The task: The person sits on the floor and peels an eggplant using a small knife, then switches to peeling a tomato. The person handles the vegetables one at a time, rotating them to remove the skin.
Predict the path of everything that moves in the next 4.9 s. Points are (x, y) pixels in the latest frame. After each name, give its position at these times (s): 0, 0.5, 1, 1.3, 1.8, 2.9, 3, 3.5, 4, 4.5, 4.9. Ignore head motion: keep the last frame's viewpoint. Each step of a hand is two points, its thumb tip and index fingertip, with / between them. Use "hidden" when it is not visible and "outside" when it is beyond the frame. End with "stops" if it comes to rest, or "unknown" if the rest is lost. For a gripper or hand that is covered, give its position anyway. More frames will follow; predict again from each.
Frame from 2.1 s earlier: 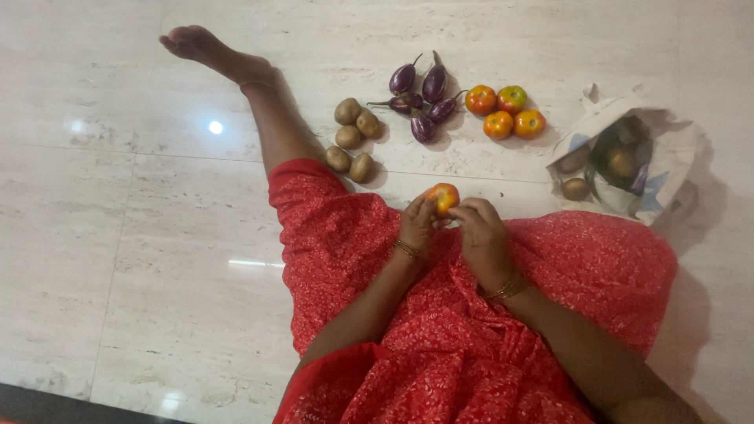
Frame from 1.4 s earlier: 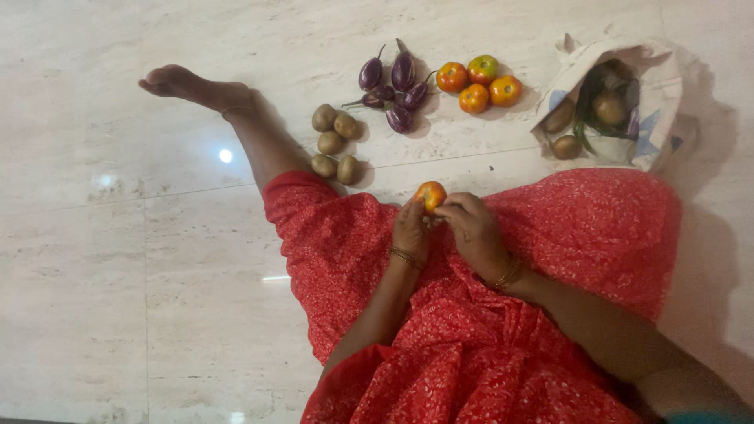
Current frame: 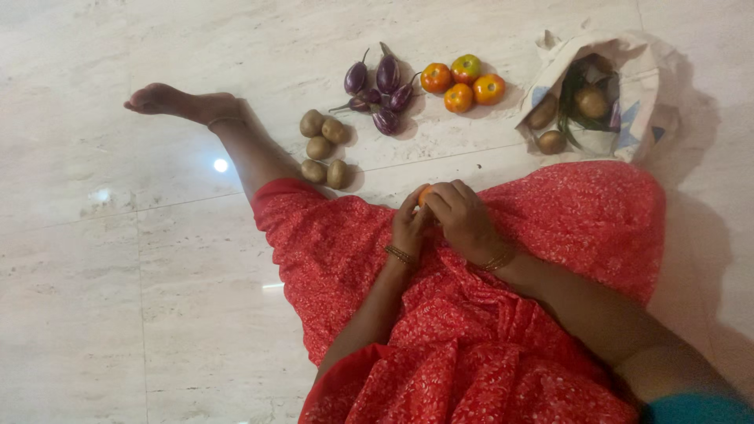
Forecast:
small blue peeler: hidden hidden hidden (435, 207) (443, 206) hidden hidden (452, 188) (452, 190) (456, 191) (459, 192)
left hand: (429, 203)/(430, 187) (422, 205)/(421, 182) (424, 202)/(420, 183) (419, 201)/(419, 186) (400, 189)/(419, 188) (421, 200)/(417, 176) (423, 202)/(422, 179) (424, 205)/(426, 189) (419, 203)/(423, 185) (430, 208)/(428, 187) (420, 203)/(424, 181)
right hand: (433, 205)/(428, 193) (431, 212)/(426, 197) (429, 201)/(435, 200) (433, 204)/(429, 195) (438, 205)/(434, 197) (423, 209)/(413, 199) (420, 218)/(414, 208) (446, 191)/(439, 186) (446, 194)/(440, 184) (427, 216)/(424, 210) (448, 196)/(443, 187)

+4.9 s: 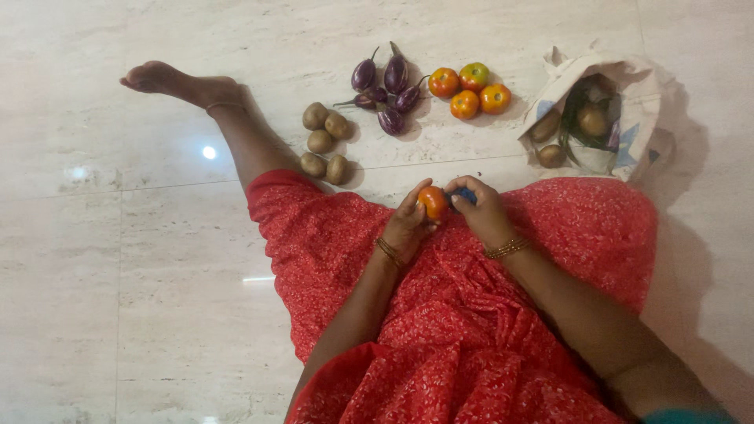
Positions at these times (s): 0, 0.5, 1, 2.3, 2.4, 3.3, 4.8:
red-orange tomato: (432, 204) (431, 206) (426, 202) (444, 200) stops
small blue peeler: (463, 197) hidden hidden (469, 197) (468, 197) (451, 209) (448, 193)
left hand: (424, 205)/(428, 183) (427, 203)/(432, 188) (431, 208)/(433, 183) (431, 196)/(437, 187) (434, 194)/(442, 188) (439, 186)/(456, 188) (436, 186)/(456, 189)
right hand: (452, 200)/(447, 191) (442, 194)/(436, 195) (434, 211)/(425, 203) (461, 194)/(456, 187) (463, 196)/(459, 188) (450, 206)/(437, 198) (443, 185)/(442, 180)

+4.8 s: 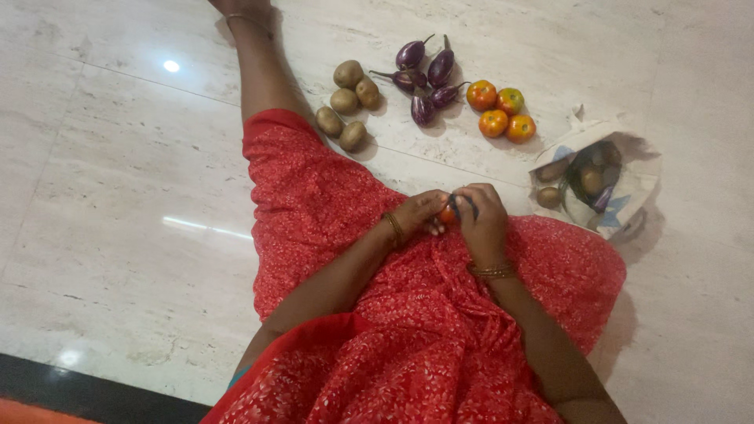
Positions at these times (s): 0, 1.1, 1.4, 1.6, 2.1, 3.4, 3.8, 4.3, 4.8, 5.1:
red-orange tomato: (447, 213) (446, 203) (444, 204) (450, 204) (450, 203) (456, 194) (460, 200) (460, 198) (457, 192) (455, 195)
small blue peeler: (462, 206) (464, 210) (463, 210) (478, 205) (477, 209) (452, 198) (485, 204) (486, 203) (450, 200) (481, 201)
left hand: (444, 195)/(453, 205) (441, 182)/(456, 205) (442, 184)/(454, 206) (442, 185)/(459, 201) (436, 186)/(458, 193) (441, 189)/(463, 193) (445, 194)/(460, 187) (440, 188)/(459, 188) (441, 185)/(459, 191) (437, 184)/(454, 187)
right hand: (460, 197)/(460, 193) (463, 207)/(463, 198) (460, 206)/(460, 197) (474, 198)/(470, 193) (473, 200)/(471, 195) (449, 209)/(447, 195) (485, 196)/(481, 188) (480, 197)/(476, 188) (447, 212)/(444, 199) (481, 197)/(477, 188)

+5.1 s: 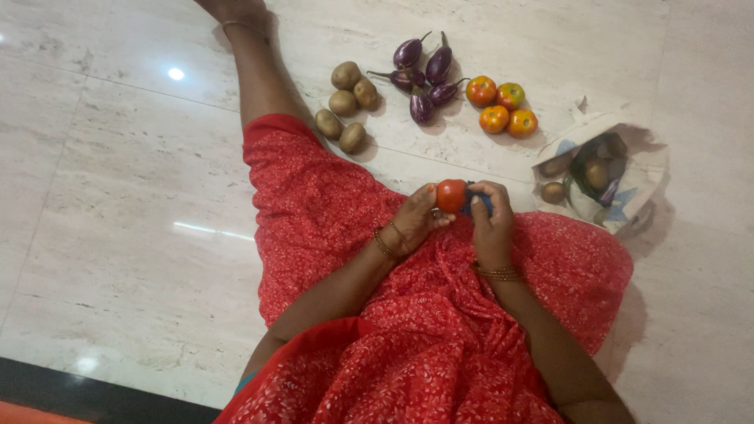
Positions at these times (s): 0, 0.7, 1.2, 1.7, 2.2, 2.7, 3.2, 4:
small blue peeler: (477, 201) (464, 199) (455, 200) (446, 202) (445, 206) (481, 208) (458, 205) (473, 208)
left hand: (432, 185)/(450, 187) (437, 190)/(453, 192) (432, 190)/(452, 185) (430, 189)/(447, 188) (436, 190)/(445, 189) (436, 193)/(453, 188) (443, 203)/(454, 192) (437, 199)/(453, 182)
right hand: (476, 198)/(472, 188) (462, 208)/(456, 184) (459, 208)/(456, 198) (446, 214)/(444, 203) (449, 213)/(447, 204) (481, 195)/(478, 190) (461, 198)/(460, 195) (477, 195)/(472, 192)

